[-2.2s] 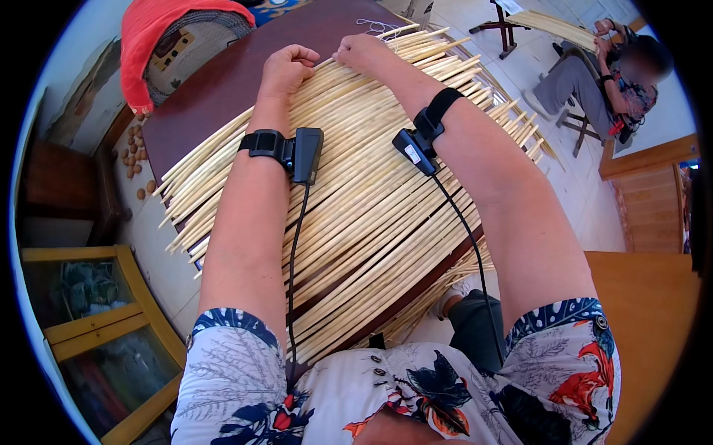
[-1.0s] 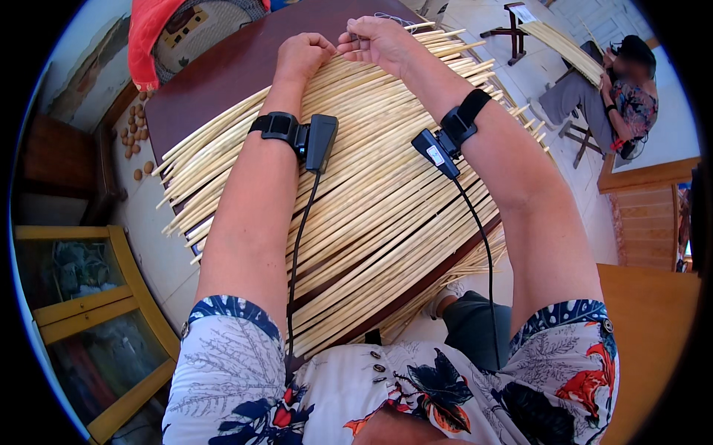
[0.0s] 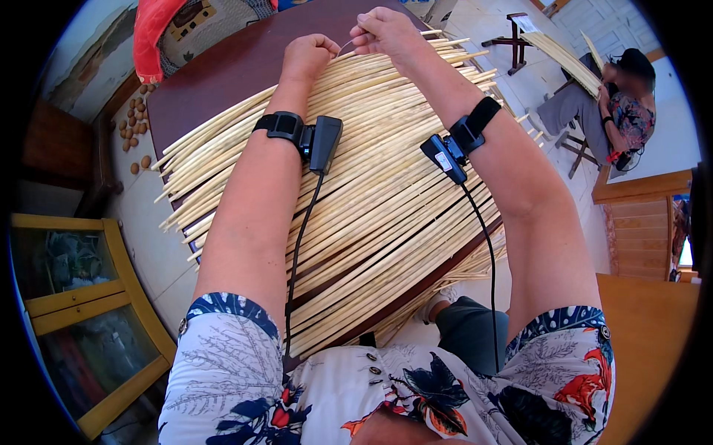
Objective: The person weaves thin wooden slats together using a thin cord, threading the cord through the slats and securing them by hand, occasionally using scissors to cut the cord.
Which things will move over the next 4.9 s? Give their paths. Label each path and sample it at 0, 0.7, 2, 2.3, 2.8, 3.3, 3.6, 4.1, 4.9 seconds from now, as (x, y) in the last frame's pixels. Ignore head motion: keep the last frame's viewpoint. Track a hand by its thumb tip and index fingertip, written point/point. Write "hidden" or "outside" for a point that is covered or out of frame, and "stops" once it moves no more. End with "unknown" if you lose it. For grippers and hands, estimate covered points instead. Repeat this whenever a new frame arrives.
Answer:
thin white cord: (345, 46) (399, 27) (387, 22) (391, 32) (395, 27) (395, 28) (358, 39) (394, 36) (393, 34)
left hand: (333, 52)/(337, 49) (319, 29)/(332, 29) (330, 55)/(324, 55) (332, 52)/(328, 52) stops
right hand: (356, 17)/(353, 26) (370, 73)/(377, 78) (390, 46)/(394, 45) (388, 19)/(388, 19) (337, 50)/(337, 47) (339, 51)/(341, 49) (352, 29)/(351, 23) (431, 51)/(431, 47) (415, 74)/(417, 69)

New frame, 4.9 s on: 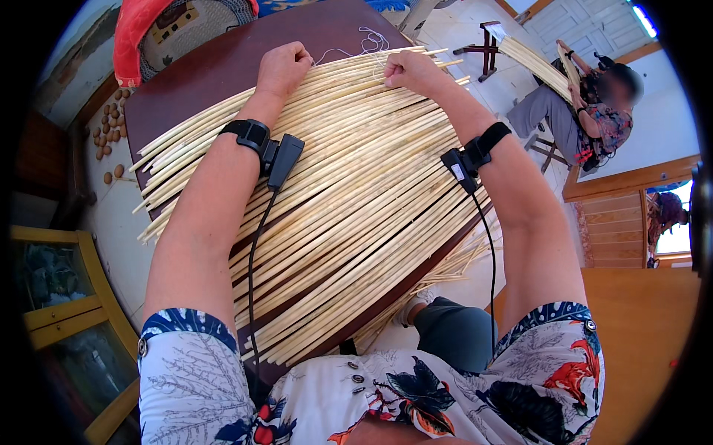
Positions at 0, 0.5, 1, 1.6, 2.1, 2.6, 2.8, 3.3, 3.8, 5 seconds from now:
thin white cord: (369, 42) (368, 42) (376, 51) (373, 52) (375, 56) (367, 51) (367, 52) (375, 55) (421, 104) (402, 87)
right hand: (389, 82)/(390, 77) (380, 75)/(381, 73) (410, 75)/(409, 78) (390, 77)/(396, 78) (425, 44)/(423, 48) (394, 79)/(385, 68) (394, 75)/(389, 73) (431, 69)/(434, 69) (469, 105)/(466, 92) (443, 127)/(445, 124)

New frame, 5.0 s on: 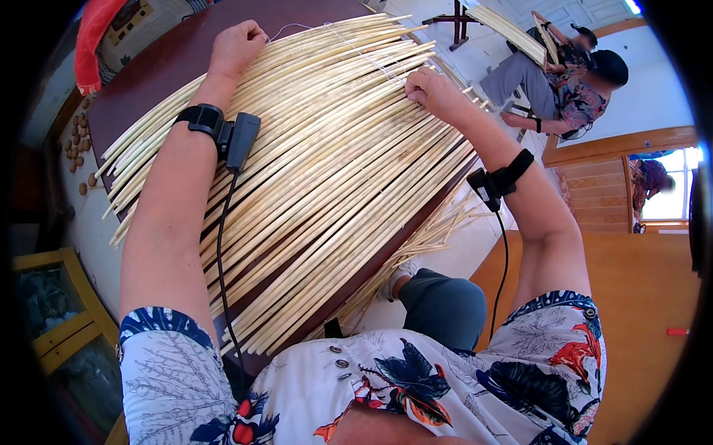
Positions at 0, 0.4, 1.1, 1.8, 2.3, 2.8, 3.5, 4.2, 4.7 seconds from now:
thin white cord: (363, 56) (379, 65) (381, 60) (374, 27) (278, 36) (275, 34) (285, 22) (422, 91) (431, 105)
right hand: (410, 93)/(412, 90) (424, 79)/(426, 79) (429, 75)/(430, 73) outside (293, 29)/(287, 27) (282, 33)/(280, 30) outside (610, 131)/(605, 131) (591, 136)/(585, 138)

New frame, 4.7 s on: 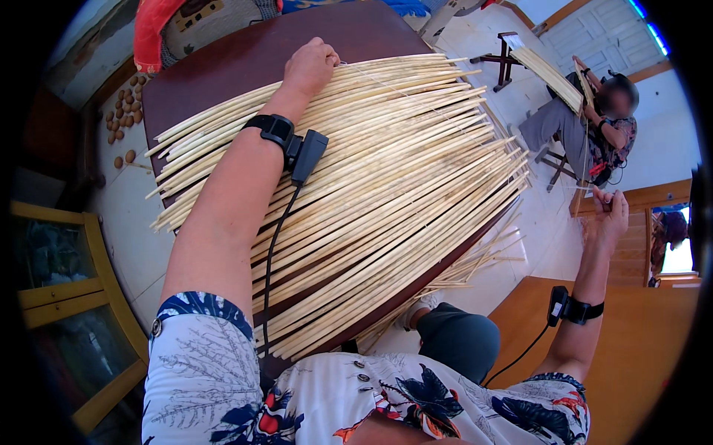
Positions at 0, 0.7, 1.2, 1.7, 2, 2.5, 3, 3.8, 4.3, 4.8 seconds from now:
thin white cord: (479, 150) (494, 155) (500, 154) (500, 154) (501, 155) (500, 154) (502, 156) (514, 199) (544, 354) (448, 394)
left hand: (333, 56)/(335, 59) (337, 58)/(337, 60) (337, 60)/(332, 61) (332, 61)/(333, 62) (331, 61)/(333, 62) (333, 61)/(333, 62) (334, 61)/(333, 61) (320, 37)/(328, 32) (362, 166)/(367, 147) (450, 393)/(461, 383)
right hand: (618, 191)/(612, 192) (619, 209)/(613, 210) (624, 233)/(619, 236) (613, 261)/(611, 260) (614, 265)/(610, 264) (617, 267)/(611, 266) (619, 269)/(614, 269) (624, 295)/(622, 290) (600, 349)/(601, 340) (459, 399)/(456, 386)

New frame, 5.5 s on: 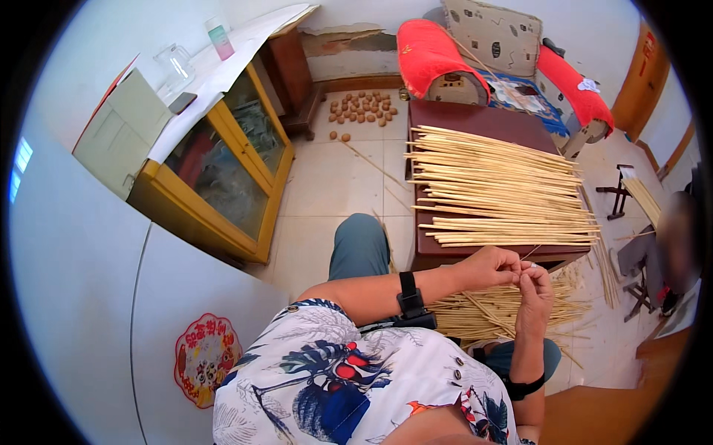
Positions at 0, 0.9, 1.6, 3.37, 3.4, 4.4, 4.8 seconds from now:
thin white cord: (530, 253) (468, 260) (418, 211) (525, 244) (525, 245) (515, 238) (515, 239)
red-handled scissors: hidden (516, 368) hidden (517, 156) (518, 158) (511, 156) (509, 157)
left hand: (516, 277)/(513, 276) (469, 212)/(469, 214) (450, 143)/(446, 140) (503, 142)/(501, 143) stops
right hand: (524, 274)/(525, 271) (535, 381)/(533, 382) (472, 383)/(468, 389) (509, 140)/(516, 166) (510, 148)/(521, 168) (510, 157)/(519, 158) (506, 156)/(518, 158)

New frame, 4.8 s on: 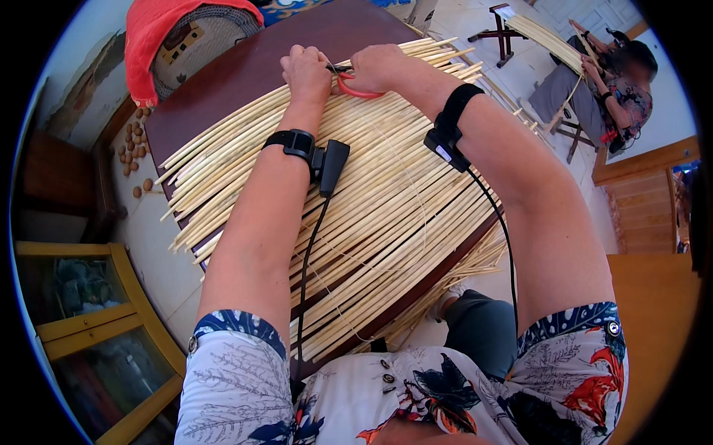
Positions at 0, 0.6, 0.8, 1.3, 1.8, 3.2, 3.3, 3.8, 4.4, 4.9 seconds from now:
thin white cord: (420, 202) (417, 202) (416, 203) (416, 203) (413, 201) (406, 202) stops
left hand: (322, 63)/(324, 62) (315, 65)/(312, 63) (314, 65)/(312, 64) (316, 59)/(310, 63) (319, 62)/(316, 61) (309, 55)/(309, 58) (306, 52)/(308, 54) (317, 62)/(315, 62) stops
right hand: (341, 85)/(364, 72) (346, 83)/(367, 71) (352, 80)/(366, 71) (358, 80)/(369, 70) (357, 73)/(373, 64) (333, 50)/(343, 92) (333, 50)/(344, 92) (330, 54)/(343, 93) (325, 53)/(342, 85) (329, 47)/(345, 86)

